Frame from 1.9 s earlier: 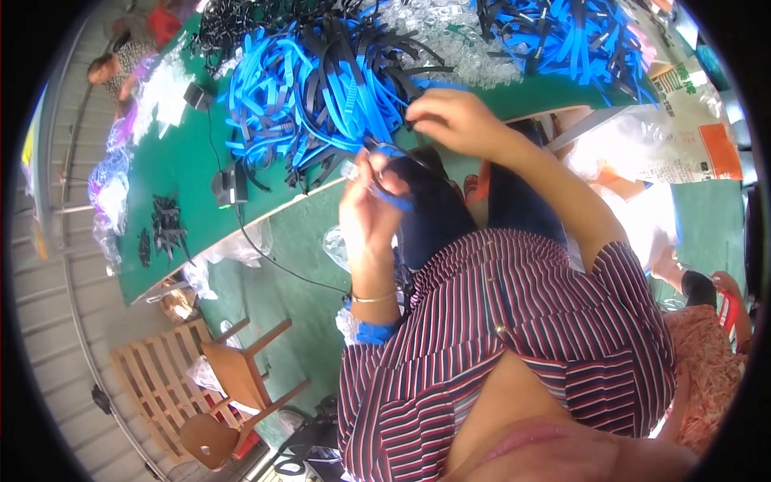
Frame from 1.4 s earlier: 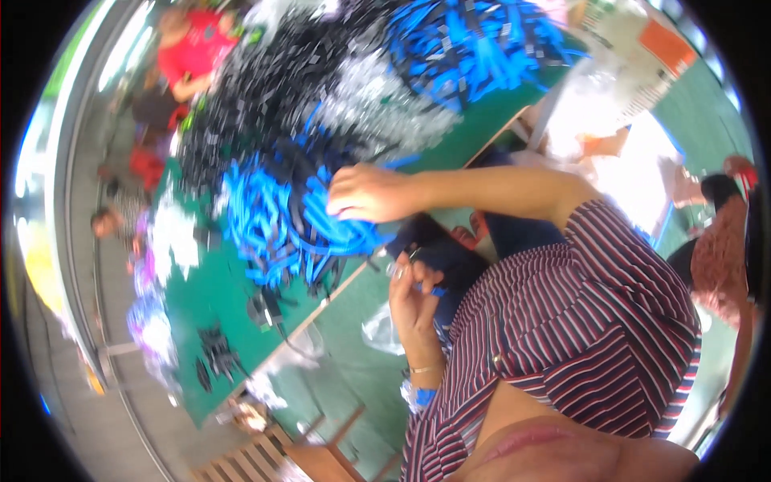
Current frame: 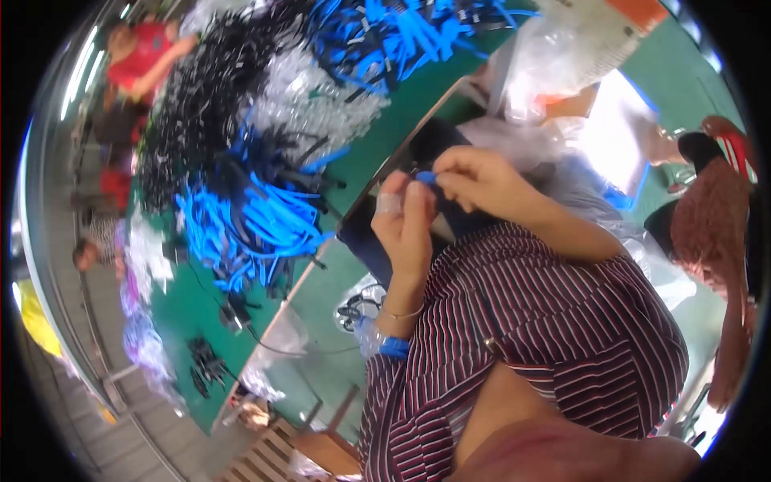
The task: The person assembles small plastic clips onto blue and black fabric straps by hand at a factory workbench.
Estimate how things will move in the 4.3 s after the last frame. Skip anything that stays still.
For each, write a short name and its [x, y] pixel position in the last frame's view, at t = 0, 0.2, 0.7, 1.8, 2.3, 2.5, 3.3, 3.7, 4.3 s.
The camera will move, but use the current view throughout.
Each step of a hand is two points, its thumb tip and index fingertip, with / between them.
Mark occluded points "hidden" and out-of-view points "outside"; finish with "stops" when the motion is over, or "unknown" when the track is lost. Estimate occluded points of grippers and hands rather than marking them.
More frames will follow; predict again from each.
blue and black strap: [425, 177] [420, 187] [444, 200] [450, 208] [452, 211] [453, 212] [457, 216] [466, 234] [444, 202]
clear plastic clip: [389, 204] [395, 216] [430, 224] [429, 219] [429, 219] [429, 219] [428, 220] [439, 229] [423, 225]
left hand: [413, 186]/[409, 175] [417, 199]/[412, 181] [444, 208]/[437, 194] [448, 212]/[448, 208] [451, 216]/[449, 203] [450, 216]/[446, 202] [446, 216]/[446, 211] [458, 233]/[461, 232] [441, 221]/[442, 223]
right hand: [439, 182]/[435, 182] [435, 189]/[432, 189] [454, 195]/[449, 200] [450, 198]/[446, 205] [451, 201]/[447, 208] [449, 200]/[445, 206] [451, 203]/[446, 205] [466, 213]/[460, 216] [441, 169]/[447, 165]

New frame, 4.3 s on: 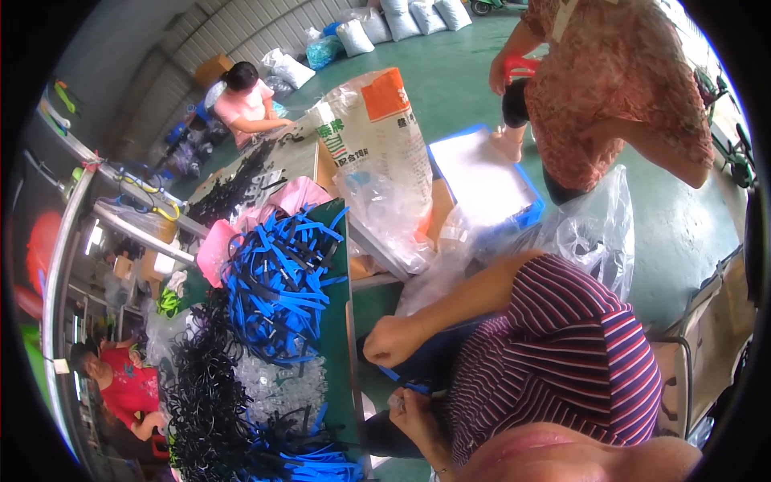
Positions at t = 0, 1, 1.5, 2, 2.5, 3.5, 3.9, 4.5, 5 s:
blue and black strap: [400, 380] [416, 360] [430, 368] hidden hidden hidden [408, 337] [373, 325] [334, 319]
clear plastic clip: [400, 404] [412, 390] [415, 391] [414, 395] [412, 399] [403, 399] [391, 422] [406, 384] [322, 409]
left hand: [408, 392]/[412, 391] [429, 382]/[428, 379] [435, 384]/[433, 379] [426, 383]/[420, 378] [430, 389]/[431, 387] [418, 390]/[420, 386] [402, 414]/[403, 409] [413, 382]/[408, 374] [331, 399]/[328, 394]
right hand: [379, 364]/[381, 358] [391, 201]/[372, 165] [450, 269]/[420, 295] [477, 474]/outside [354, 400]/[339, 407] [387, 378]/[388, 371] [418, 329]/[413, 327] [346, 285]/[343, 296] [332, 308]/[336, 322]

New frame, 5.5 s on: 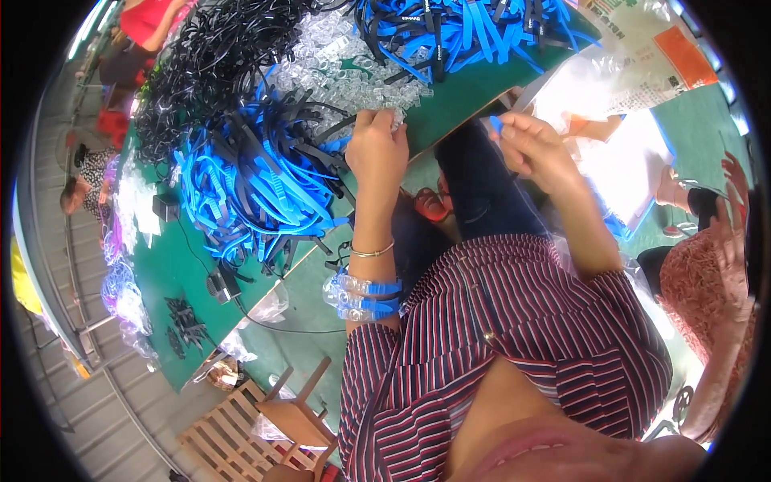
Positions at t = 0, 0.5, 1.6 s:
blue and black strap: [498, 127] [461, 139] [466, 152]
clear plastic clip: [396, 120] [381, 136] [395, 123]
left hand: [401, 126]/[390, 115] [390, 135]/[377, 130] [402, 124]/[389, 122]
right hand: [509, 127]/[495, 136] [470, 137]/[461, 147] [474, 152]/[467, 161]

